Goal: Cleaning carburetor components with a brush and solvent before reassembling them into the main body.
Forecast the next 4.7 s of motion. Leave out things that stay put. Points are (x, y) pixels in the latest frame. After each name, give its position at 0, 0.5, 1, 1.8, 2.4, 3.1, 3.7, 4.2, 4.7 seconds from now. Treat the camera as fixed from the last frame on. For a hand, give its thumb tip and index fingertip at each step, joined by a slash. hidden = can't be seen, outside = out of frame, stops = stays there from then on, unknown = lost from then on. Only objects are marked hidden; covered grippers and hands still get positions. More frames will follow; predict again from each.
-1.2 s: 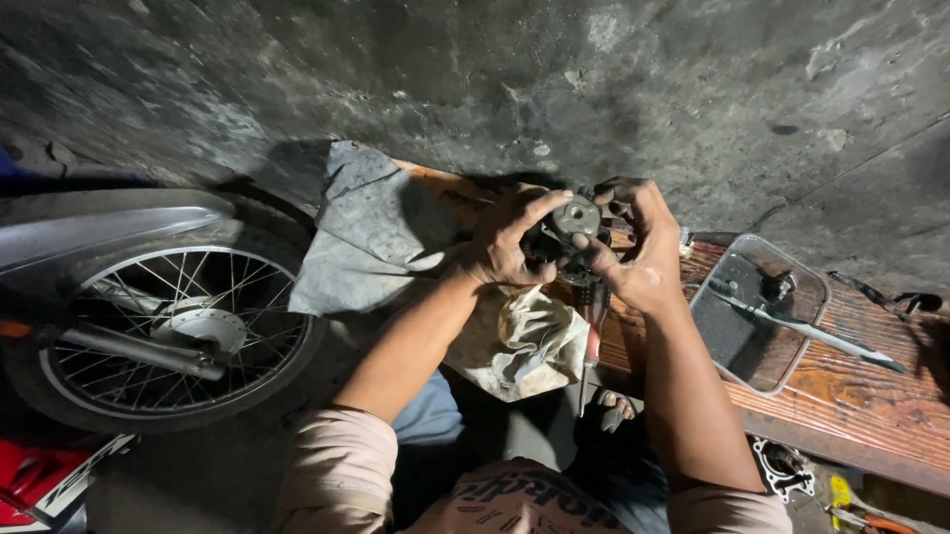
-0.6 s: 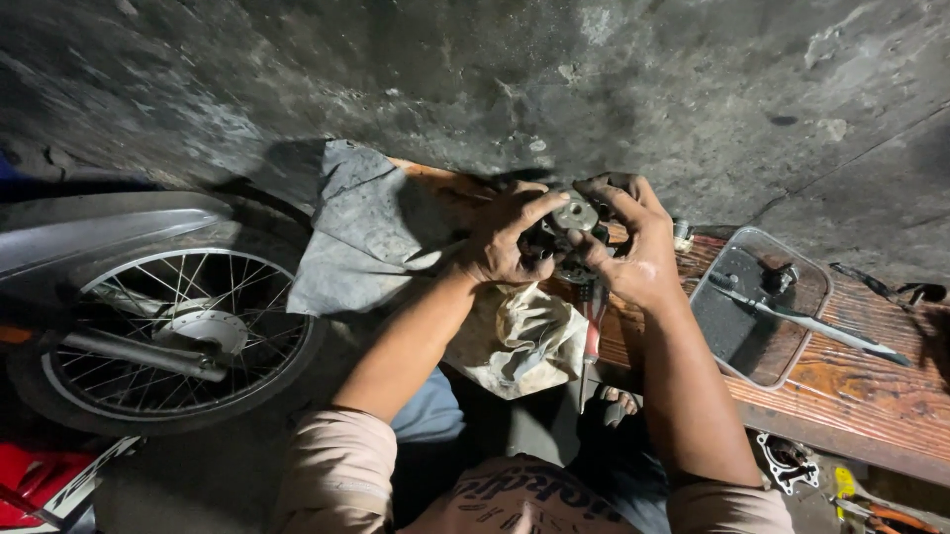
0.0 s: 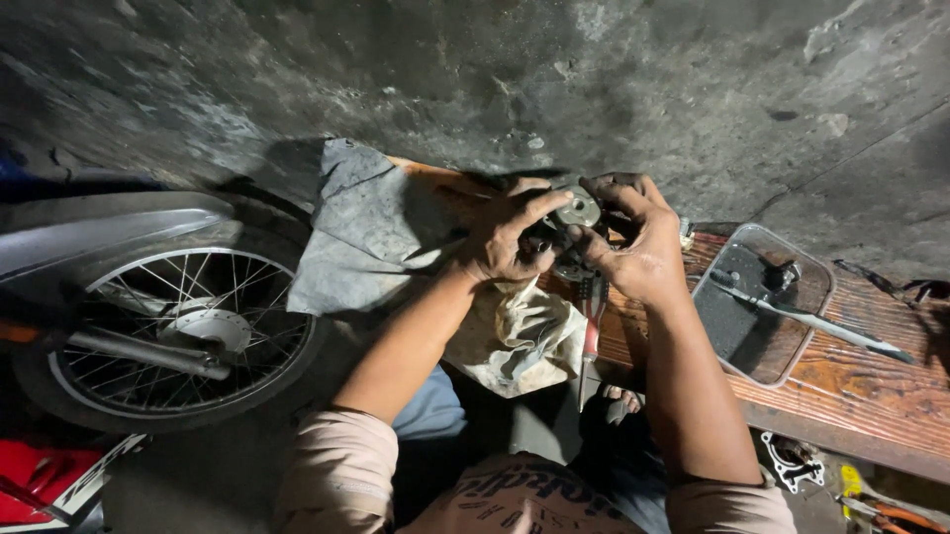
left hand: (557, 253)/(577, 195) (562, 253)/(580, 193) (554, 248)/(573, 194) (552, 237)/(566, 190) (568, 238)/(565, 193) (578, 234)/(565, 191) stops
right hand: (578, 228)/(589, 186) (572, 229)/(591, 189) (569, 232)/(598, 194) (596, 216)/(598, 190) (588, 223)/(597, 202) (632, 220)/(639, 198) (682, 289)/(669, 262) (718, 311)/(705, 278) (693, 299)/(689, 284)

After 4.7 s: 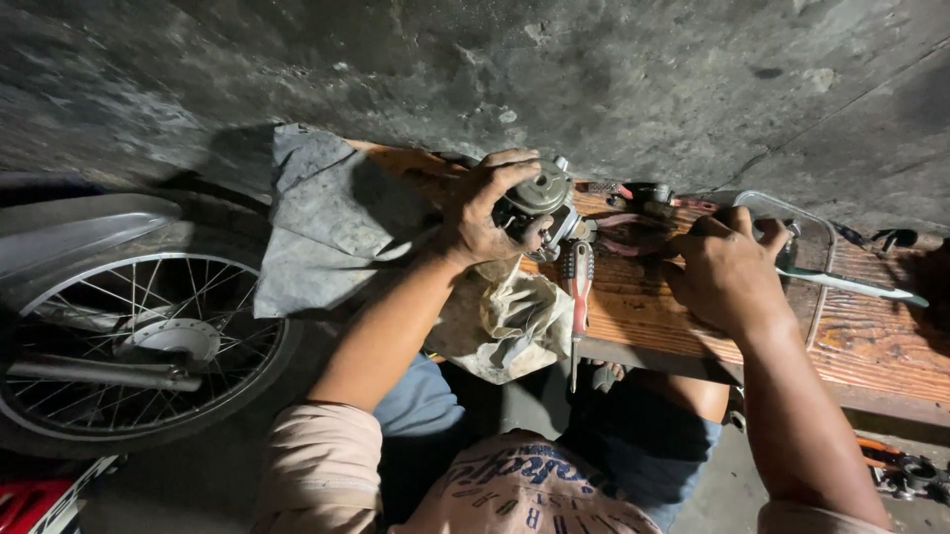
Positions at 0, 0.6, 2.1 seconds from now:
right hand: (669, 270)/(664, 255) (656, 270)/(663, 245) (577, 185)/(584, 188)

